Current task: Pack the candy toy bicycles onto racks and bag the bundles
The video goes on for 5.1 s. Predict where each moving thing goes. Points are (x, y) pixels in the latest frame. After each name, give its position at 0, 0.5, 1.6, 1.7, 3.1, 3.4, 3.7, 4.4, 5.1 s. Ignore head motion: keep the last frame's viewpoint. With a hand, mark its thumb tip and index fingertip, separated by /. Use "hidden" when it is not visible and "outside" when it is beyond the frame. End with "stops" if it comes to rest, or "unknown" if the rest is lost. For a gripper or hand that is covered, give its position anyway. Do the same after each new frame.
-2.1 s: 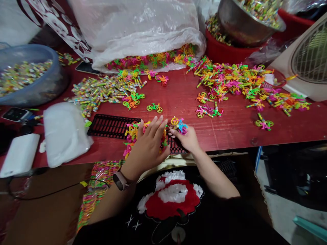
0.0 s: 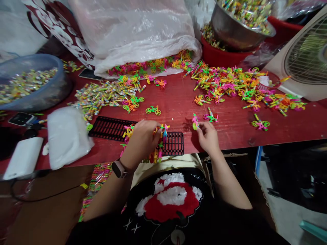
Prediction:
black slotted rack with toy bicycles: (154, 142) (152, 137) (153, 138) (153, 137) (151, 140) (148, 139) (146, 139) stops
pink toy bicycle with lime wheels: (195, 122) (172, 142) (165, 148) (165, 147) hidden hidden hidden hidden hidden
green and pink toy bicycle: (211, 117) (211, 117) (211, 117) (211, 117) (184, 127) (174, 134) (170, 136) (168, 136) (166, 137)
left hand: (161, 129)/(161, 130) (159, 125)/(168, 120) (168, 139)/(167, 138) (168, 140)/(166, 139) (164, 145)/(163, 144) stops
right hand: (196, 128)/(194, 126) (168, 146)/(165, 143) (166, 149)/(162, 145) (167, 148)/(163, 146) (178, 131)/(181, 129) (167, 135)/(166, 132) (171, 138)/(167, 136) stops

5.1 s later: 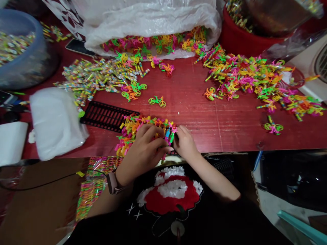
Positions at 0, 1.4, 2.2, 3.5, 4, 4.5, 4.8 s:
black slotted rack with toy bicycles: (149, 138) (152, 140) (155, 133) (154, 132) (155, 132) (156, 134) (156, 135)
green and pink toy bicycle: (172, 136) (171, 137) (176, 130) stops
orange and yellow toy bicycle: (211, 94) (211, 94) (205, 117) (176, 144) (175, 146) (175, 146) (173, 154)
left hand: (169, 147)/(167, 146) (166, 128)/(170, 126) (164, 128)/(171, 113) (177, 139)/(176, 137) (175, 135)/(176, 131) (177, 137)/(175, 134) (178, 139)/(174, 137)
right hand: (175, 136)/(171, 135) (175, 135)/(174, 135) (199, 122)/(202, 121) (176, 141)/(171, 141) (176, 140)/(172, 141) (175, 139)/(173, 138) (231, 95)/(236, 88)

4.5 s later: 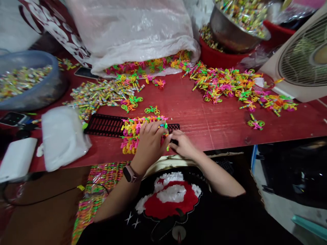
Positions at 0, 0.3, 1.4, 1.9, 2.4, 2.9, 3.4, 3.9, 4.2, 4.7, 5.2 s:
pink and orange toy bicycle: hidden hidden (205, 117) (186, 123) (175, 128) (170, 128) (170, 131) (170, 127) stops
pink toy bicycle with yellow wheels: hidden hidden hidden (193, 117) (193, 117) (193, 117) (193, 117) (192, 116) (194, 119) (201, 115) (178, 136)
left hand: (169, 136)/(167, 133) (170, 138)/(167, 136) (169, 136)/(170, 123) (167, 134)/(170, 122) (166, 133)/(171, 121) (171, 134)/(171, 121) (171, 139)/(173, 123) (169, 140)/(171, 130) (171, 138)/(172, 128) (171, 139)/(172, 127) (168, 132)/(173, 122)
right hand: (170, 140)/(168, 140) (214, 99)/(218, 94) (204, 125)/(201, 126) (173, 132)/(177, 128) (173, 133)/(169, 133) (173, 135)/(170, 135) (171, 134)/(171, 135) (201, 119)/(200, 119) (204, 126)/(201, 122) (202, 119)/(200, 119) (175, 144)/(174, 138)

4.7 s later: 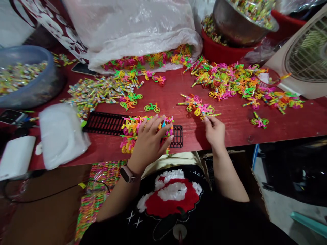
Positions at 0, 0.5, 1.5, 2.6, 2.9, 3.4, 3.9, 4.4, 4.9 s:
pink toy bicycle with yellow wheels: (202, 113) (178, 135) (173, 138) hidden hidden hidden hidden hidden hidden
yellow and red toy bicycle: hidden (208, 116) (208, 116) (206, 121) (180, 128) (174, 130) (173, 129) stops
red toy bicycle with yellow wheels: hidden hidden hidden (198, 121) (197, 122) (197, 122) (196, 124) (179, 143) (178, 143)
left hand: (171, 138)/(173, 126) (168, 131)/(173, 121) (175, 137)/(175, 130) (169, 138)/(174, 127) (170, 138)/(175, 125) (170, 136)/(174, 123) (174, 131)/(178, 118) (167, 127)/(177, 122) (168, 128)/(175, 122)
right hand: (204, 118)/(202, 117) (175, 143)/(174, 137) (173, 144)/(168, 142) (198, 128)/(196, 127) (177, 134)/(172, 131) (176, 137)/(171, 135) (206, 120)/(198, 116) (172, 145)/(172, 144) (178, 146)/(172, 145)

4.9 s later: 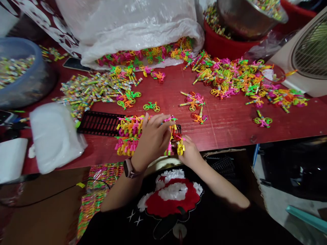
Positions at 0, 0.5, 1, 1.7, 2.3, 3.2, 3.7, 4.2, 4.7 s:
red toy bicycle with yellow wheels: (179, 145) (178, 147) (176, 147) (173, 150) hidden hidden hidden hidden hidden
orange toy bicycle with green handlebar: (198, 118) (198, 118) (198, 118) (198, 119) (200, 129) (175, 135) (176, 130) stops
orange toy bicycle with pink wheels: (192, 101) (192, 101) (192, 101) (192, 101) (192, 101) (192, 101) (191, 103) (199, 119) (207, 127)
orange, pink and yellow toy bicycle: (197, 99) (197, 99) (197, 99) (197, 99) (197, 99) (197, 99) (196, 99) (199, 108) (196, 109)
left hand: (169, 130)/(177, 124) (180, 142)/(179, 138) (178, 138)/(176, 138) (173, 143)/(174, 141) (175, 149)/(174, 150) (174, 148)/(174, 148) (173, 150)/(173, 145) (175, 141)/(177, 131) (179, 138)/(182, 126)
right hand: (179, 147)/(173, 146) (179, 150)/(172, 146) (176, 146)/(171, 145) (207, 120)/(197, 115) (189, 133)/(192, 131) (178, 136)/(173, 134) (195, 111)/(195, 100) (201, 123)/(202, 112) (210, 128)/(209, 123)

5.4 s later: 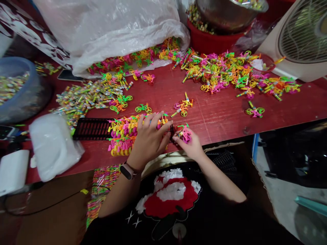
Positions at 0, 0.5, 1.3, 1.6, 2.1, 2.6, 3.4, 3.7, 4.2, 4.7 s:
orange toy bicycle with pink wheels: (184, 134) (173, 139) (169, 139) (170, 140) (167, 146) stops
left hand: (169, 134)/(174, 124) (170, 135)/(171, 119) (171, 131)/(169, 129) (171, 134)/(170, 128) (168, 139)/(169, 137) (168, 139)/(169, 137) (168, 139)/(167, 137) (167, 138)/(166, 136) (167, 139)/(165, 139) (168, 141)/(167, 141)
right hand: (173, 137)/(176, 133) (173, 141)/(167, 139) (171, 138)/(171, 140) (172, 139)/(172, 142) (168, 128)/(164, 127) (169, 127)/(167, 128) (169, 132)/(170, 132) (170, 130)/(172, 135) (169, 132)/(171, 137) (168, 136)/(170, 140)

